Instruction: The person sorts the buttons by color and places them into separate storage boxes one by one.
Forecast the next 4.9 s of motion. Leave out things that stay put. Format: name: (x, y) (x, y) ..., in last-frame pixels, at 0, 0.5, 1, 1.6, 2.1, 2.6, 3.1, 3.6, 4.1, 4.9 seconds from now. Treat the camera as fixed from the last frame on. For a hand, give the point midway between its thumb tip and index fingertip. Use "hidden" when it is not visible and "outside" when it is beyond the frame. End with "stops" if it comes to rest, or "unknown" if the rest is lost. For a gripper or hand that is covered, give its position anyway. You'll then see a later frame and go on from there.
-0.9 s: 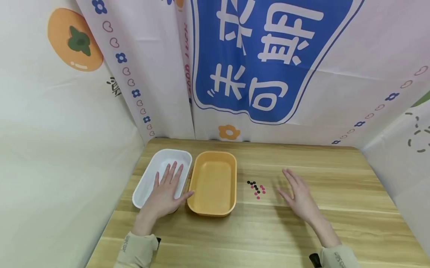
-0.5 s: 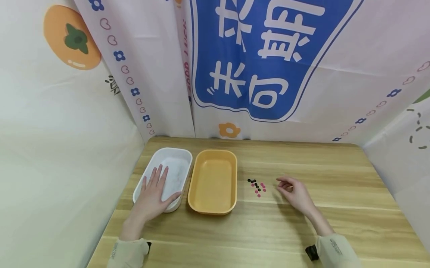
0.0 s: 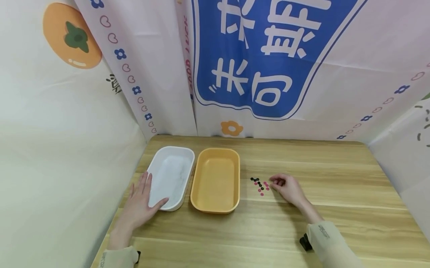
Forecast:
pink button: (267, 185) (267, 185) (267, 185) (268, 184) (270, 183) (270, 181) (257, 179) (233, 188) (232, 192) (232, 192)
right hand: (264, 183) (261, 185) (261, 186) (261, 186) (263, 184) (262, 181) (248, 180) (225, 188) (229, 186) (257, 183)

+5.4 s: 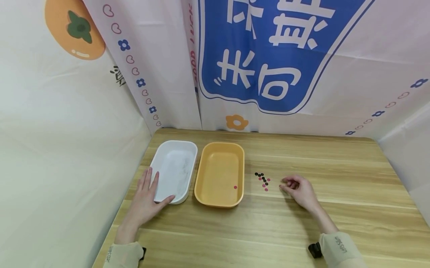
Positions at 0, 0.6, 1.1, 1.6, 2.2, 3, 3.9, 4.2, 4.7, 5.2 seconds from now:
pink button: (281, 186) (279, 186) (279, 187) (279, 187) (281, 185) (263, 182) (233, 194) stops
right hand: (275, 184) (274, 186) (273, 187) (273, 187) (276, 184) (256, 183) (232, 180) (243, 176) (258, 181) (261, 187)

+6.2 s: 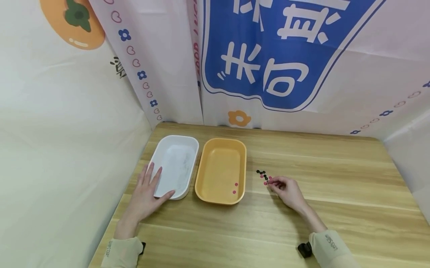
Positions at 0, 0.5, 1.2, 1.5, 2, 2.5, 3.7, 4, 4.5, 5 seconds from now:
pink button: (268, 183) (266, 184) (250, 177) (237, 177) (237, 189) stops
right hand: (263, 185) (260, 187) (242, 179) (228, 177) (233, 173) (254, 166) (265, 178) stops

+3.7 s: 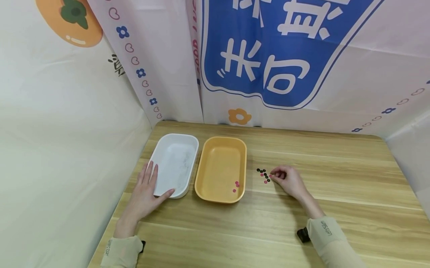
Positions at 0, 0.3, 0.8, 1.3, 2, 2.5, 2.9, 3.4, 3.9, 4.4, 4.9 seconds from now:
pink button: (271, 176) (271, 176) (274, 171) (273, 174) (272, 165) (252, 167) (242, 170) (234, 183) stops
right hand: (265, 176) (265, 177) (268, 172) (266, 174) (262, 167) (243, 169) (234, 171) (232, 173) (251, 169) (263, 180) (261, 185)

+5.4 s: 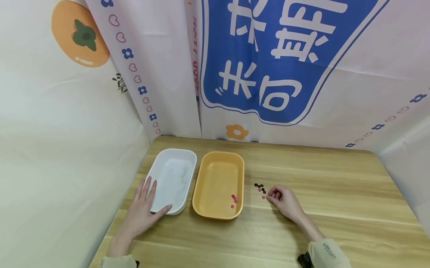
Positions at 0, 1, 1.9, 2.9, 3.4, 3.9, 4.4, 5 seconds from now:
black button: (267, 196) (271, 194) (253, 181) (199, 180) (163, 187) stops
right hand: (262, 196) (263, 195) (245, 182) (192, 181) (175, 180) (208, 172) (240, 177) (257, 195)

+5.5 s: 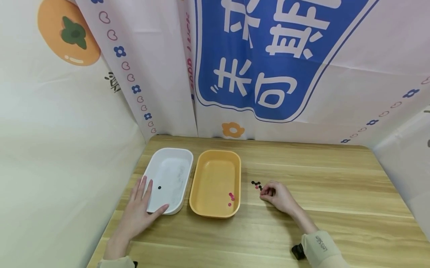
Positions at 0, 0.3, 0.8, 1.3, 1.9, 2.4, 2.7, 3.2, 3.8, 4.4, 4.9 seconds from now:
pink button: (261, 194) (264, 190) (261, 191) (255, 183) (232, 180) (226, 194) stops
right hand: (255, 195) (256, 190) (253, 193) (247, 183) (224, 181) (234, 174) (245, 174) (249, 179) (250, 186) (251, 187) (253, 183)

